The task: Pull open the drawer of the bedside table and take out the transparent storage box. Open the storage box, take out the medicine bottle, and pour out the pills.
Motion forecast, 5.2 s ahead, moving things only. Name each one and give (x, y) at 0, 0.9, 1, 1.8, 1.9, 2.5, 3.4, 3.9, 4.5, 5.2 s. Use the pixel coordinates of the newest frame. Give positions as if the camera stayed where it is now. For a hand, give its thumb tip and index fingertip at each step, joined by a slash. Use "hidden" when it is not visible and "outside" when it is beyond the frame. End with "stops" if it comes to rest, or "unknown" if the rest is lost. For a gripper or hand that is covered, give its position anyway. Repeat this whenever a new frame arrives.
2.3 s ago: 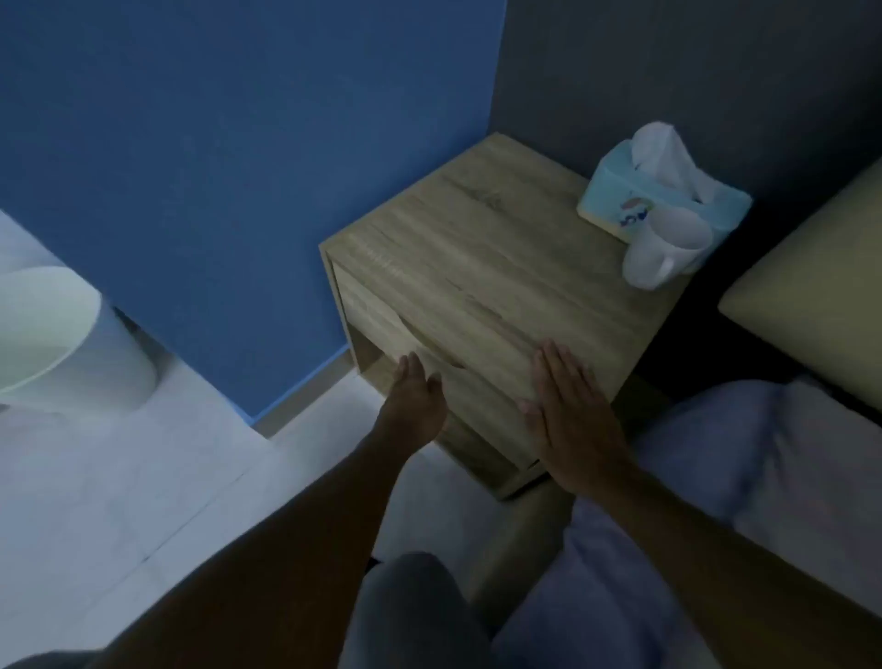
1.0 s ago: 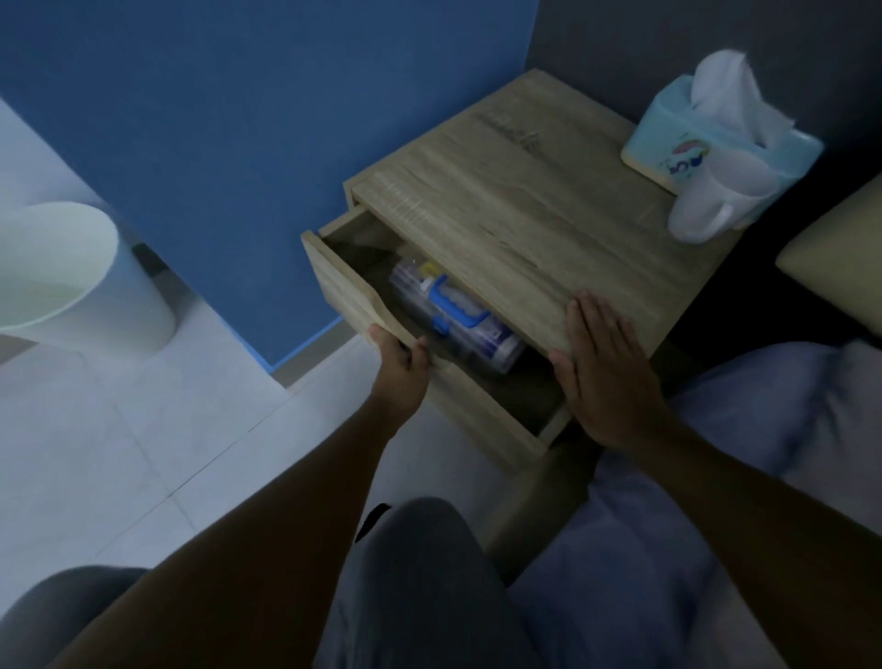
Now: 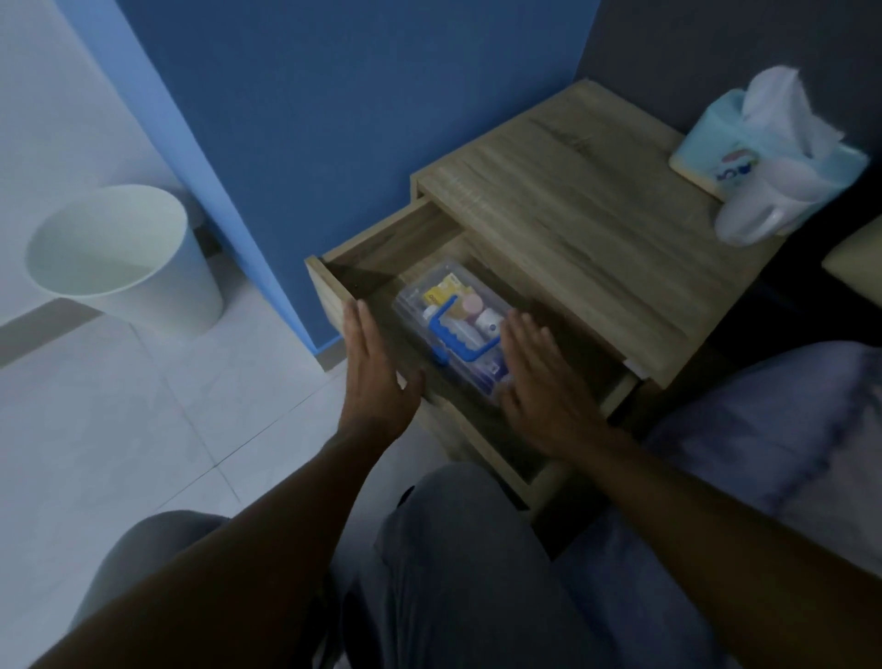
clear storage box with blue handle: (459, 328) (462, 322) (461, 322) (473, 295) (481, 267) (507, 152) (505, 153) (511, 147) (510, 152) (516, 156)
left hand: (431, 363)/(368, 295) (445, 327)/(437, 324) (432, 305)/(430, 313) (419, 239)/(392, 241) (424, 196)/(393, 201) (458, 88)/(443, 101) (455, 150)/(433, 143) (481, 156)/(484, 172) (466, 192)/(459, 178) (471, 175)/(467, 118)
right hand: (497, 377)/(505, 320) (478, 391)/(503, 305) (477, 395)/(503, 306) (484, 370)/(520, 259) (493, 343)/(534, 221) (525, 213)/(565, 105) (527, 177)/(561, 109) (539, 189)/(563, 141) (538, 192)/(563, 146) (586, 117)/(594, 81)

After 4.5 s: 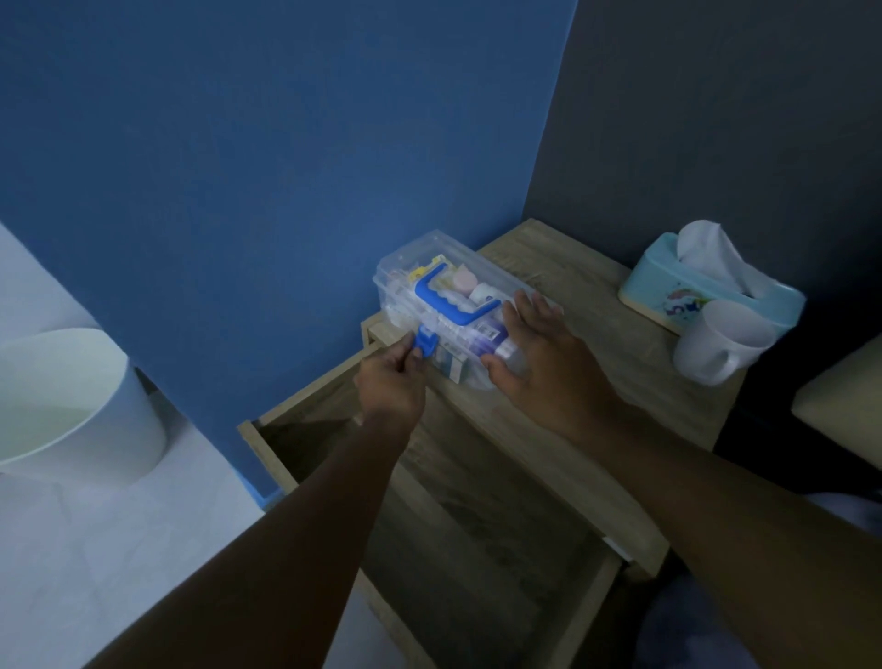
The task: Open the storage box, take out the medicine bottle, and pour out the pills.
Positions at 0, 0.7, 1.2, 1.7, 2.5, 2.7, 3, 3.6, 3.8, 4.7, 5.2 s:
small clear pill jar: hidden hidden hidden hidden hidden hidden (535, 330) (602, 425) (602, 429) (573, 443) (587, 432)
round pink jar lid: (464, 279) (464, 279) (464, 279) (464, 279) (462, 269) (477, 284) (535, 321) (611, 416) (611, 417) (642, 417) (636, 472)
left hand: (414, 349)/(407, 333) (416, 337)/(411, 281) (428, 342)/(421, 284) (423, 346)/(422, 288) (421, 341)/(420, 290) (425, 340)/(424, 292) (470, 335)/(486, 299) (581, 405)/(616, 416) (580, 411)/(610, 421) (561, 443)/(576, 421) (600, 448)/(590, 415)
right hand: (486, 355)/(508, 306) (522, 296)/(528, 258) (606, 261)/(610, 213) (517, 247)/(512, 231) (462, 272)/(457, 257) (479, 294)/(477, 268) (531, 331)/(533, 307) (620, 419)/(595, 395) (596, 438)/(602, 385) (625, 433)/(631, 399) (623, 482)/(636, 469)

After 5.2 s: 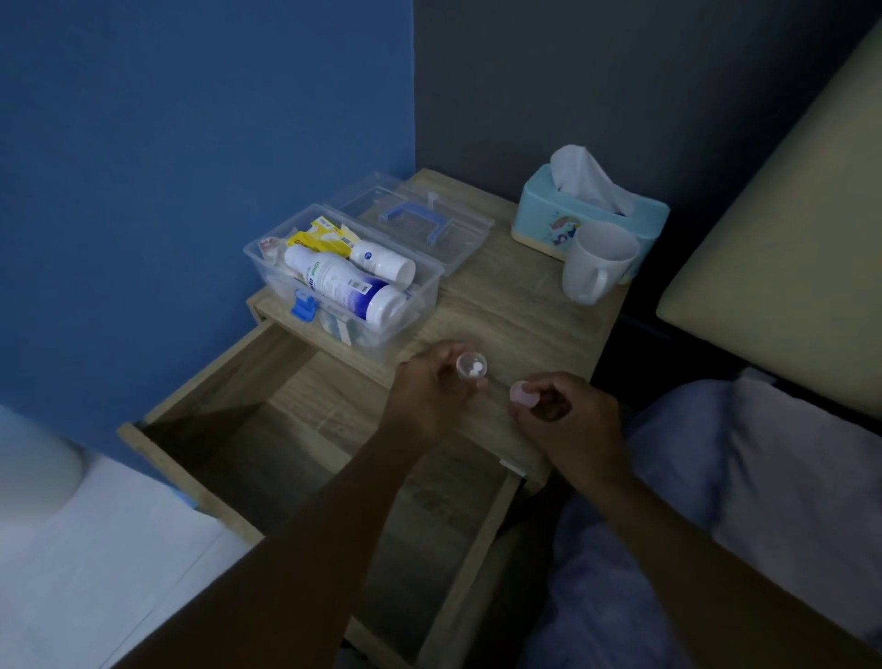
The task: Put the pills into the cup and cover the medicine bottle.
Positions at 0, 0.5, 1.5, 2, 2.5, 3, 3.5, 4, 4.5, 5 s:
white mug: (598, 262) (598, 262) (598, 262) (601, 254) (569, 271) (536, 303) (537, 313) stops
left hand: (485, 378)/(476, 350) (488, 383)/(473, 351) (454, 390)/(444, 344) (453, 394)/(438, 360) (452, 393)/(438, 358) (454, 393)/(440, 353) (455, 391)/(443, 348) (434, 422)/(431, 358) (294, 371)/(271, 304) (283, 358)/(269, 272)
right hand: (514, 407)/(524, 392) (521, 418)/(524, 375) (579, 310)/(603, 283) (569, 249)/(627, 249) (546, 278)/(595, 252) (516, 324)/(558, 277) (518, 333)/(555, 290) (536, 322)/(603, 264) (416, 258)/(454, 234) (440, 201)/(441, 213)

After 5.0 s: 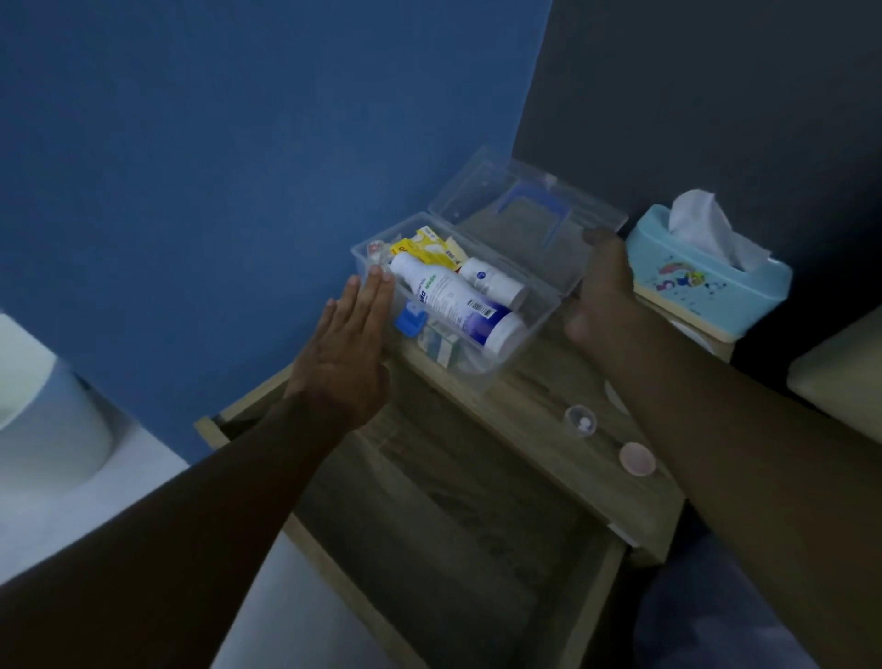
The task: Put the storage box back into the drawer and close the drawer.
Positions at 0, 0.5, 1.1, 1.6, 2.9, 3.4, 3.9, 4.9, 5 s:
left hand: (377, 371)/(382, 278) (381, 368)/(388, 277) (395, 373)/(387, 303) (403, 329)/(398, 320) (412, 311)/(404, 274) (443, 352)/(408, 290) (467, 353)/(430, 299) (400, 232)/(376, 222) (395, 236)/(374, 225)
right hand: (576, 230)/(562, 241) (578, 229)/(575, 219) (492, 340)/(508, 296) (489, 334)/(499, 289) (488, 336)/(500, 295) (489, 336)/(500, 296) (490, 335)/(499, 291) (510, 294)/(553, 281) (514, 304)/(549, 289)

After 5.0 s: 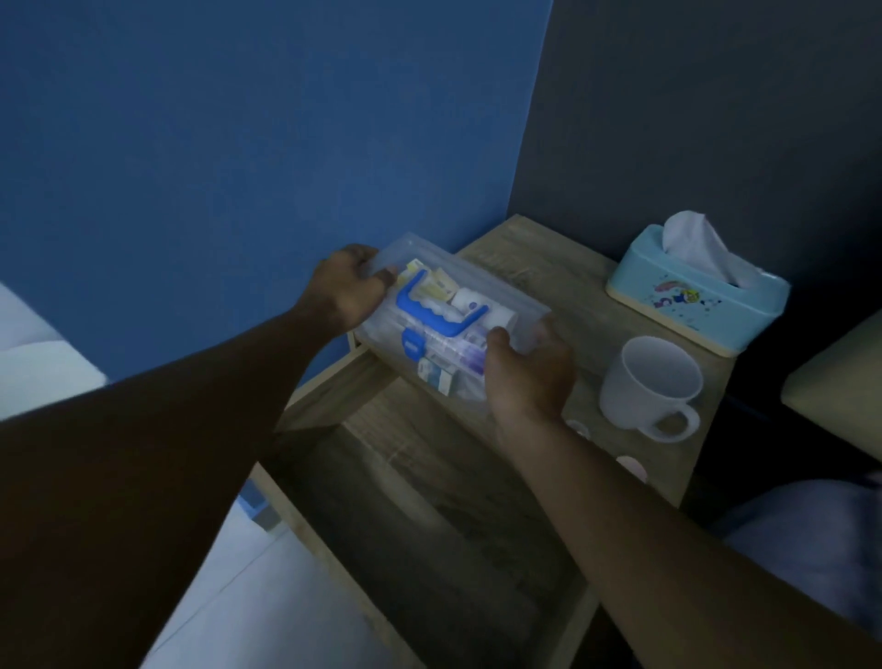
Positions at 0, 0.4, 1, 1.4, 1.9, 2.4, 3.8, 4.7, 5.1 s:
wooden bedside table drawer: (425, 517) (425, 517) (425, 517) (425, 517) (425, 517) (425, 517) (409, 523) (454, 446) (458, 451)
clear storage box with blue handle: (449, 320) (428, 382) (422, 530) (428, 521) (426, 507) (435, 520) (435, 520) hidden hidden
left hand: (396, 266)/(378, 255) (357, 305)/(344, 288) (377, 442)/(353, 413) (385, 458)/(368, 424) (389, 456)/(370, 423) (382, 489)/(368, 437) (378, 542)/(349, 508) (477, 437)/(435, 423) (479, 448)/(447, 419)
right hand: (502, 326)/(538, 310) (498, 392)/(540, 357) (478, 553)/(523, 510) (474, 547)/(527, 513) (468, 534)/(519, 508) (499, 558)/(529, 495) (565, 531)/(562, 478) stops

